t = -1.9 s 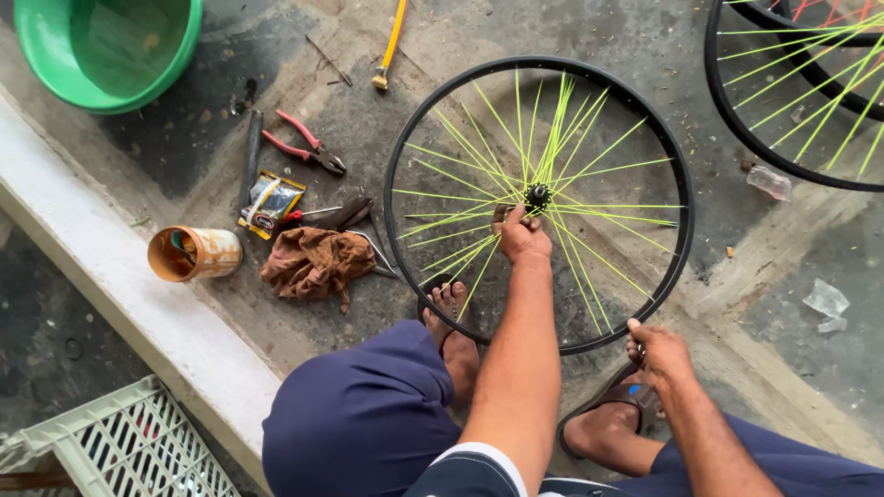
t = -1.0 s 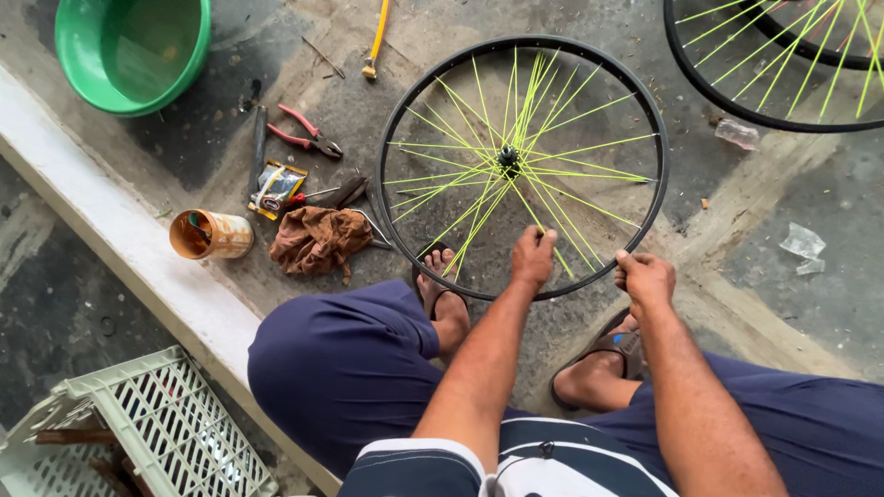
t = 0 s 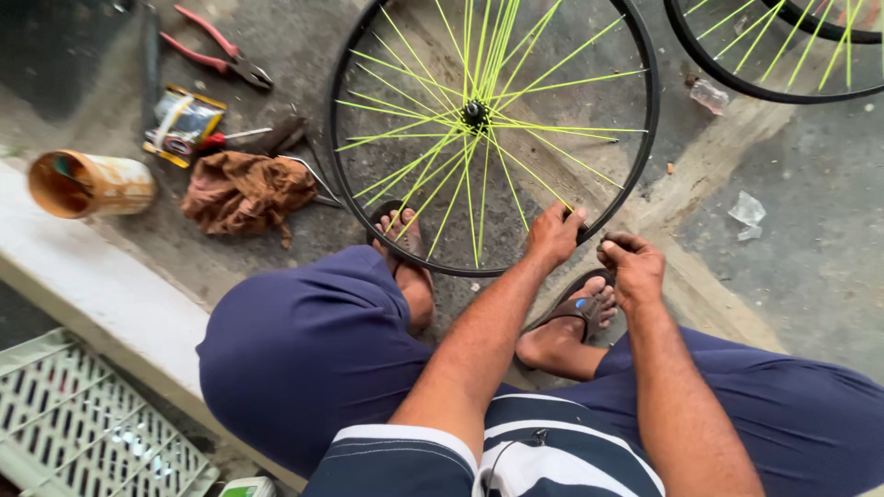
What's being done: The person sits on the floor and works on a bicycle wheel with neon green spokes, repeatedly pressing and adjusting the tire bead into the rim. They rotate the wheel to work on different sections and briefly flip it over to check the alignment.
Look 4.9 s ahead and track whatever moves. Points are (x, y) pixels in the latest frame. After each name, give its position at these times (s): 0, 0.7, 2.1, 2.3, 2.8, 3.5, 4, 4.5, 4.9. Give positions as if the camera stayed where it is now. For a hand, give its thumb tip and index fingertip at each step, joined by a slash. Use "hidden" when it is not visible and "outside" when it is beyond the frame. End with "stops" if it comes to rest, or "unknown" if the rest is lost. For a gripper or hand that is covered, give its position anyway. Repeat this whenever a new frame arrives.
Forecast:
left hand: (583, 214)/(575, 219) (589, 206)/(576, 218) (589, 212)/(579, 218) (585, 202)/(578, 213) (571, 194)/(555, 205) (538, 209)/(506, 198) (550, 230)/(531, 224) (551, 239)/(536, 235) (550, 240)/(536, 236)
right hand: (610, 244)/(612, 238) (604, 237)/(620, 230) (602, 239)/(611, 231) (601, 237)/(606, 229) (595, 239)/(603, 230) (589, 234)/(596, 227) stops

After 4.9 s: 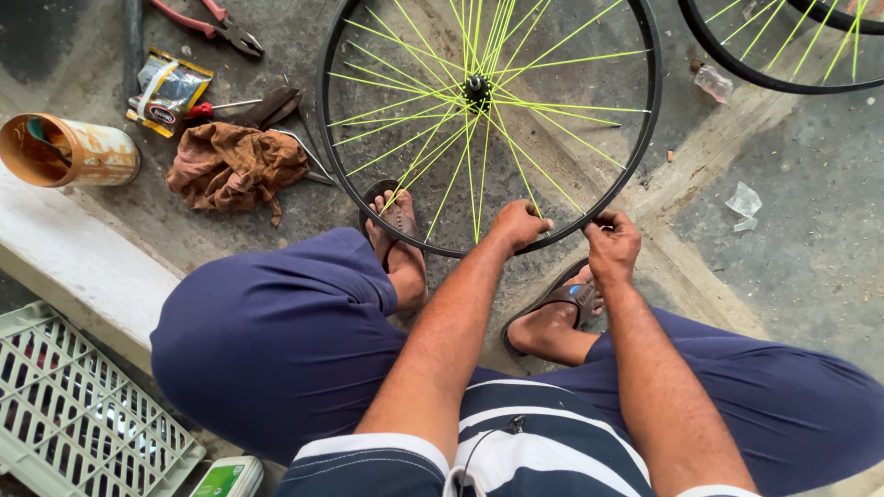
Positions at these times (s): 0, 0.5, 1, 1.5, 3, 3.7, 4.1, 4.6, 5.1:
left hand: (550, 227)/(536, 222) (549, 226)/(535, 222) (540, 224)/(532, 210) (572, 203)/(563, 191) (573, 194)/(566, 190) (575, 186)/(558, 194) (578, 197)/(566, 214) (575, 187)/(566, 212) (578, 185)/(567, 211)

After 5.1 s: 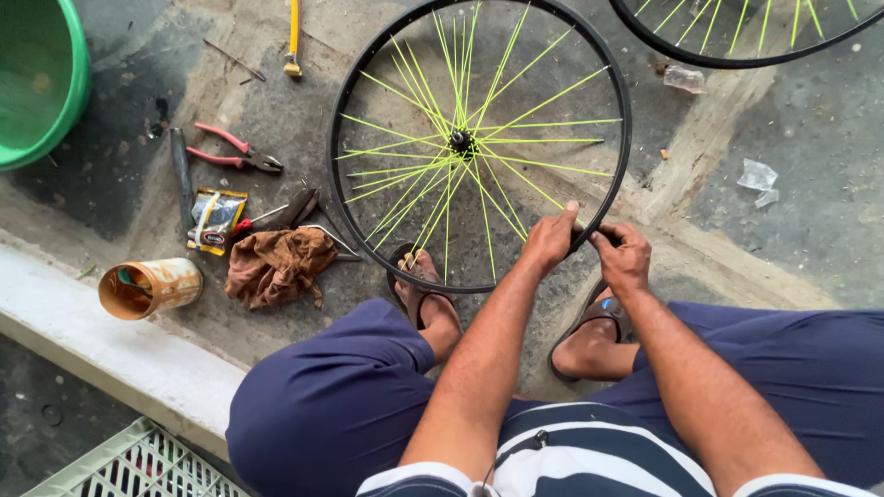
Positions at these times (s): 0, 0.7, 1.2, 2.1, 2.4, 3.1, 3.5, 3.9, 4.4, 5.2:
black bicycle wheel with neon green spokes: (468, 142) (469, 140) (467, 145) (466, 139) (464, 142) (439, 111) (519, 173) (515, 157) (514, 179) (502, 72)
left hand: (572, 205)/(575, 231) (571, 205)/(575, 232) (571, 204)/(575, 232) (570, 203)/(574, 232) (569, 203)/(572, 231) (562, 103)/(553, 106) (548, 32)/(493, 30) (667, 79)/(552, 64) (571, 39)/outside (498, 180)/(480, 161)
right hand: (591, 235)/(598, 228) (591, 237)/(596, 229) (591, 236)/(597, 231) (589, 236)/(593, 229) (589, 236)/(596, 228) (647, 179)/(647, 187) (573, 236)/(584, 197) (513, 204)/(509, 200) (545, 197)/(547, 162) (508, 193)/(526, 190)

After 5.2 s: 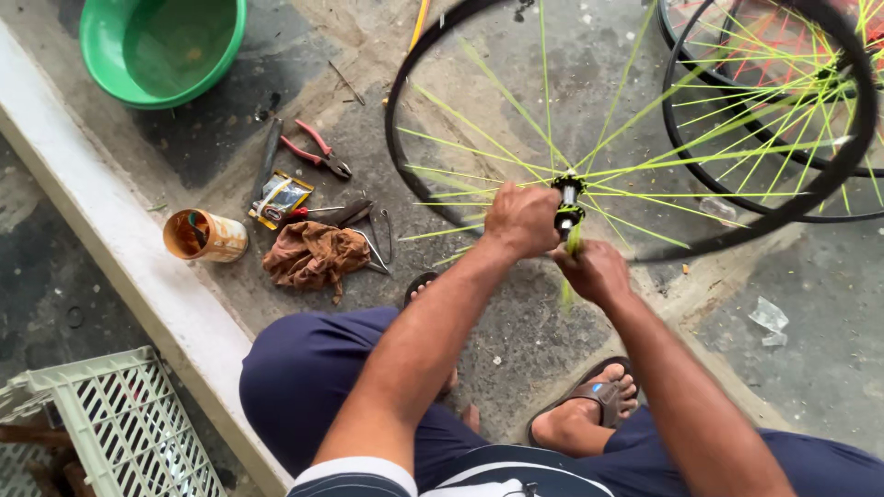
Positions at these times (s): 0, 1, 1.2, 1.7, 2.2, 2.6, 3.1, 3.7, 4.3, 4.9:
black bicycle wheel with neon green spokes: (587, 159) (549, 190) (549, 192) (536, 189) (531, 192) (533, 196) (531, 196) (533, 193) (537, 196) (542, 196)
left hand: (556, 237)/(547, 218) (558, 181)/(551, 181) (552, 173)/(558, 160) (544, 238)/(520, 210) (530, 233)/(518, 215) (522, 214)/(517, 202) (515, 193)/(508, 186) (510, 196)/(507, 193) (538, 234)/(512, 214) (542, 236)/(536, 238)
right hand: (556, 255)/(571, 258) (559, 293)/(576, 313) (538, 296)/(558, 314) (564, 198)/(551, 176) (566, 196)/(571, 201) (539, 222)/(539, 224) (534, 224)/(529, 232) (537, 222)/(531, 232) (554, 233)/(559, 238) (543, 236)/(540, 241)

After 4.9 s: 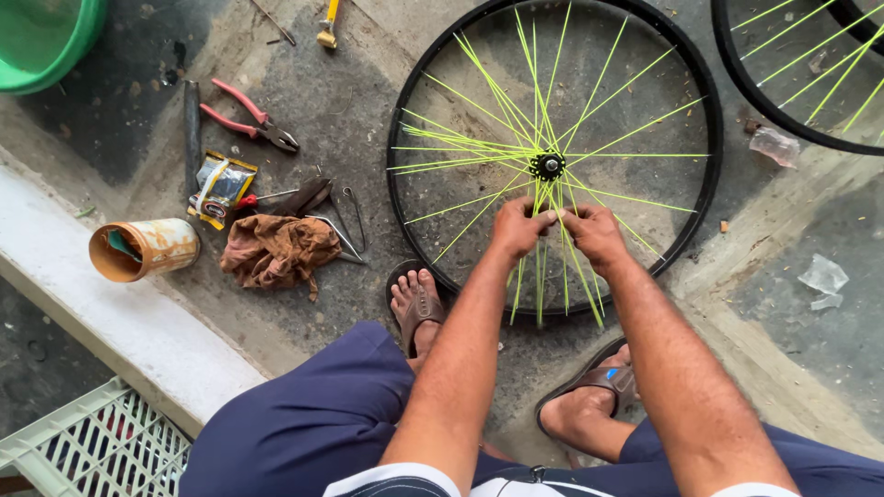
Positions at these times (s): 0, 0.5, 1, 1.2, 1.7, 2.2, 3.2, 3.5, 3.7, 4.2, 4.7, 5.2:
black bicycle wheel with neon green spokes: (551, 163) (550, 165) (542, 164) (543, 160) (530, 154) (513, 156) (506, 169) (485, 189) (475, 190) (498, 184) stops
left hand: (555, 215)/(548, 216) (553, 212)/(550, 212) (554, 208)/(551, 208) (533, 212)/(507, 192) (578, 220)/(583, 226) (580, 220)/(559, 224) (553, 236)/(530, 230) (564, 269)/(543, 261) (564, 313)/(551, 303) (581, 301)/(569, 292) stops
right hand: (557, 213)/(553, 218) (556, 224)/(555, 230) (562, 247)/(572, 246) (574, 254)/(575, 263) (596, 274)/(592, 276) (641, 238)/(665, 233) (642, 227)/(649, 242) (623, 251)/(632, 263) (595, 270)/(602, 284) (616, 335)/(615, 324) (596, 327)/(598, 320) (587, 323)/(591, 316)

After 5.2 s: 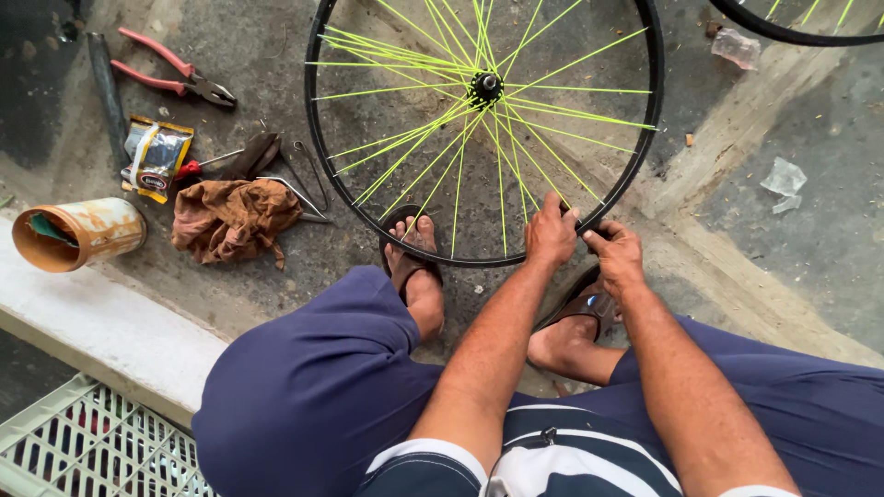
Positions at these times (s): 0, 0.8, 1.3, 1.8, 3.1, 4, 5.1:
left hand: (576, 209)/(561, 205) (576, 206)/(564, 204) (581, 223)/(580, 219) stops

